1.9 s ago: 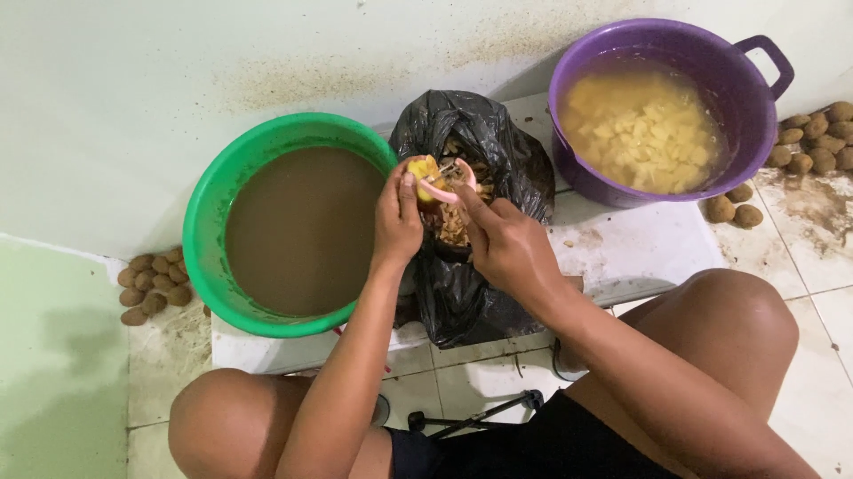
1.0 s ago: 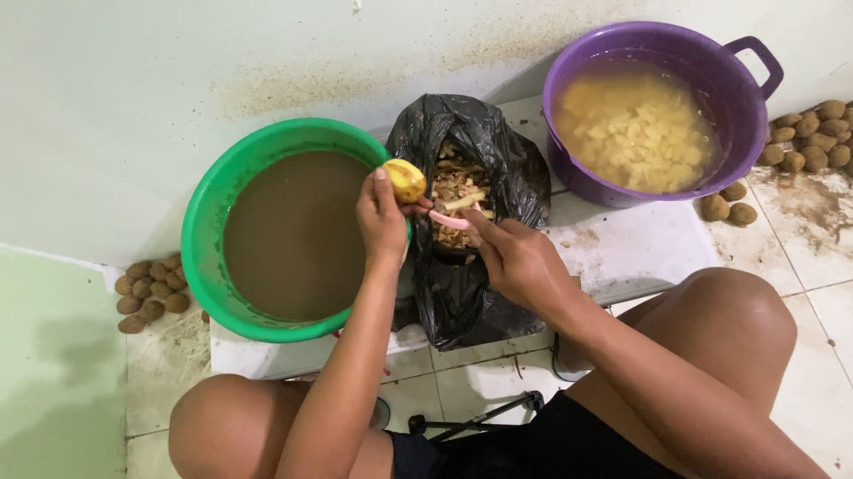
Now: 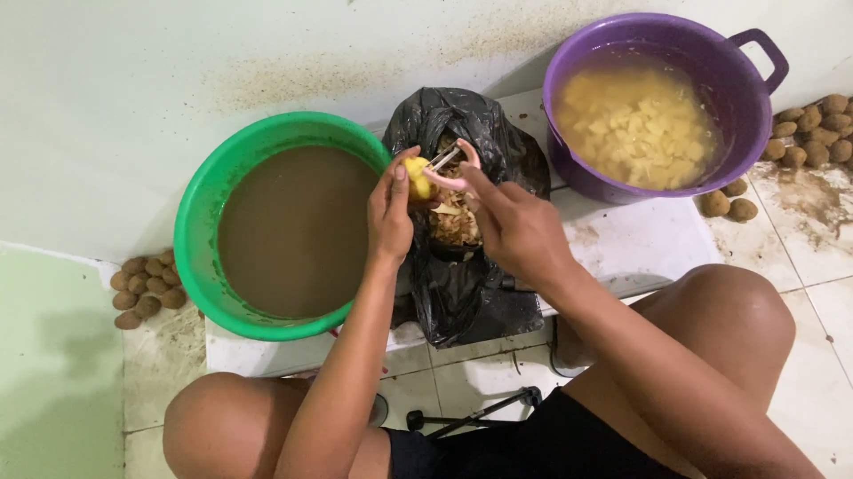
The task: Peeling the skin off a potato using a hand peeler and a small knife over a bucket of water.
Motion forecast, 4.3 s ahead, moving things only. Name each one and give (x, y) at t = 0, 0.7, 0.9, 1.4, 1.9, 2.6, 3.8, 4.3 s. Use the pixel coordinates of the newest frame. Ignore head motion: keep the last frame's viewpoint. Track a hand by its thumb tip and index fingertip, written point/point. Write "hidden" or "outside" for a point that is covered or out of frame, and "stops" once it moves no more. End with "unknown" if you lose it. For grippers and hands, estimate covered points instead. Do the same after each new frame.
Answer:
pink hand peeler: (456, 173) (440, 183) (438, 192) (451, 182) (455, 199) (477, 173) (479, 185) (466, 194)
left hand: (395, 167)/(414, 150) (400, 174)/(422, 161) (388, 170)/(409, 163) (408, 170)/(412, 147) (380, 167)/(384, 151) (409, 170)/(409, 143) (389, 168)/(398, 147) (441, 183)/(407, 155)
right hand: (478, 203)/(463, 170) (458, 210)/(446, 176) (458, 221)/(442, 187) (472, 210)/(458, 177) (476, 227)/(462, 199) (500, 197)/(496, 158) (497, 215)/(485, 184) (487, 224)/(473, 185)

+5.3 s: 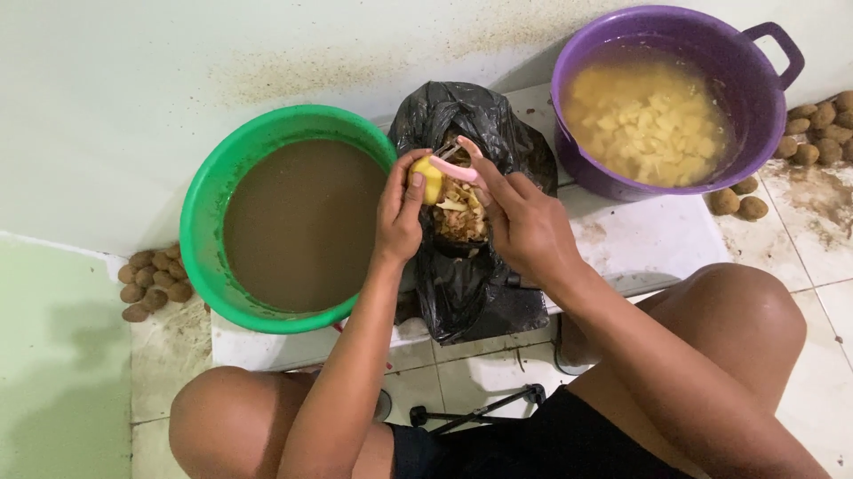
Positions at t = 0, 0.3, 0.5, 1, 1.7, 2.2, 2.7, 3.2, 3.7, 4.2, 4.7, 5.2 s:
pink hand peeler: (461, 165) (448, 171) (446, 176) (452, 180) (446, 196) (448, 186) (451, 192) (445, 191) (446, 192) (490, 191) (471, 170) (449, 176)
left hand: (416, 174)/(427, 151) (411, 173)/(428, 152) (404, 172)/(420, 150) (409, 170)/(436, 156) (397, 168)/(420, 160) (406, 172)/(425, 153) (399, 169)/(419, 158) (391, 169)/(419, 163) (386, 167)/(406, 160) (393, 167)/(411, 143) (416, 171)/(419, 131) (411, 173)/(417, 141)
right hand: (487, 192)/(475, 159) (471, 200)/(460, 166) (469, 209)/(457, 174) (479, 211)/(466, 173) (472, 225)/(458, 194) (474, 212)/(460, 179) (476, 222)/(463, 191) (466, 217)/(455, 181) (465, 219)/(452, 183) (501, 224)/(489, 196) (494, 198)/(485, 169) (473, 206)/(459, 176)

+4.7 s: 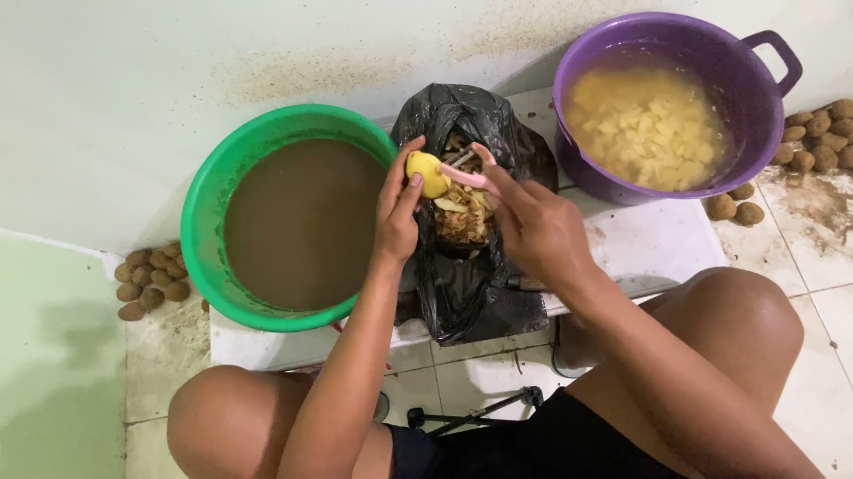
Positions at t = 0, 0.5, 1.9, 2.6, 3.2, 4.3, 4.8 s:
pink hand peeler: (472, 172) (450, 177) (448, 187) (487, 190) (490, 155) (488, 164) (495, 179)
left hand: (418, 172)/(421, 133) (412, 174)/(418, 142) (396, 172)/(405, 140) (403, 170)/(407, 137) (430, 176)/(423, 139) (422, 177)/(423, 146) (394, 169)/(414, 143)
right hand: (494, 200)/(486, 171) (474, 208)/(460, 178) (469, 220)/(461, 185) (502, 217)/(490, 175) (511, 180)/(513, 147) (509, 194)/(498, 167) (503, 202)/(496, 157)

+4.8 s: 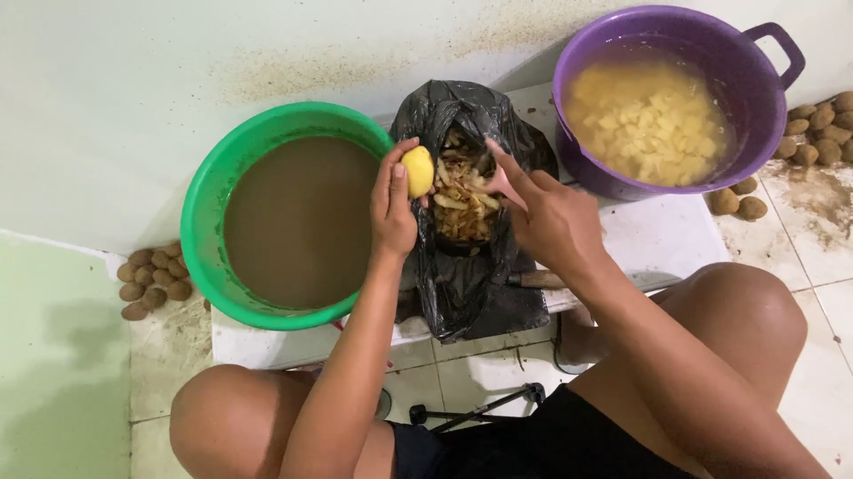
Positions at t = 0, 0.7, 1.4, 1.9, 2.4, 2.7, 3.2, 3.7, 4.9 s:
partly peeled yellow potato: (417, 172) (414, 172) (429, 176) (437, 180) (431, 182) (429, 178) (432, 177) (429, 173) (425, 170)
pink hand peeler: (496, 177) (491, 167) (465, 164) (448, 168) (445, 174) (445, 175) (452, 169) (452, 173) (451, 176)
left hand: (394, 167)/(413, 141) (407, 168)/(413, 144) (411, 168)/(429, 142) (420, 176)/(435, 150) (409, 171)/(428, 144) (406, 171)/(422, 146) (414, 175)/(422, 140) stops
right hand: (504, 200)/(496, 154) (511, 188)/(501, 157) (488, 192)/(478, 162) (472, 197)/(460, 163) (466, 207)/(457, 169) (465, 211)/(457, 171) (472, 202)/(463, 165) (467, 209)/(461, 170) (465, 214)/(462, 175)

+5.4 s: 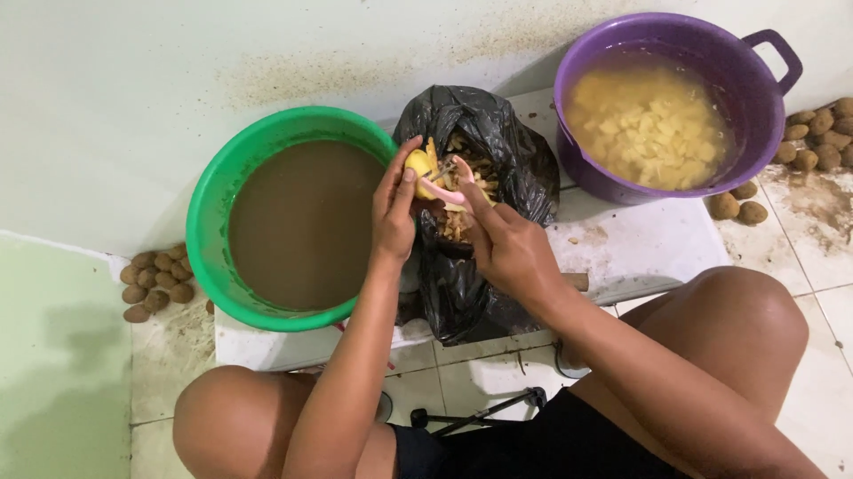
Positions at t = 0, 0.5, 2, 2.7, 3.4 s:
left hand: (403, 172)/(410, 144) (403, 175)/(410, 150) (388, 169)/(411, 141) (378, 168)/(391, 148) (416, 174)/(427, 142)
right hand: (472, 221)/(464, 183) (469, 222)/(459, 187) (490, 216)/(480, 179) (473, 232)/(455, 205) (480, 208)/(476, 169)

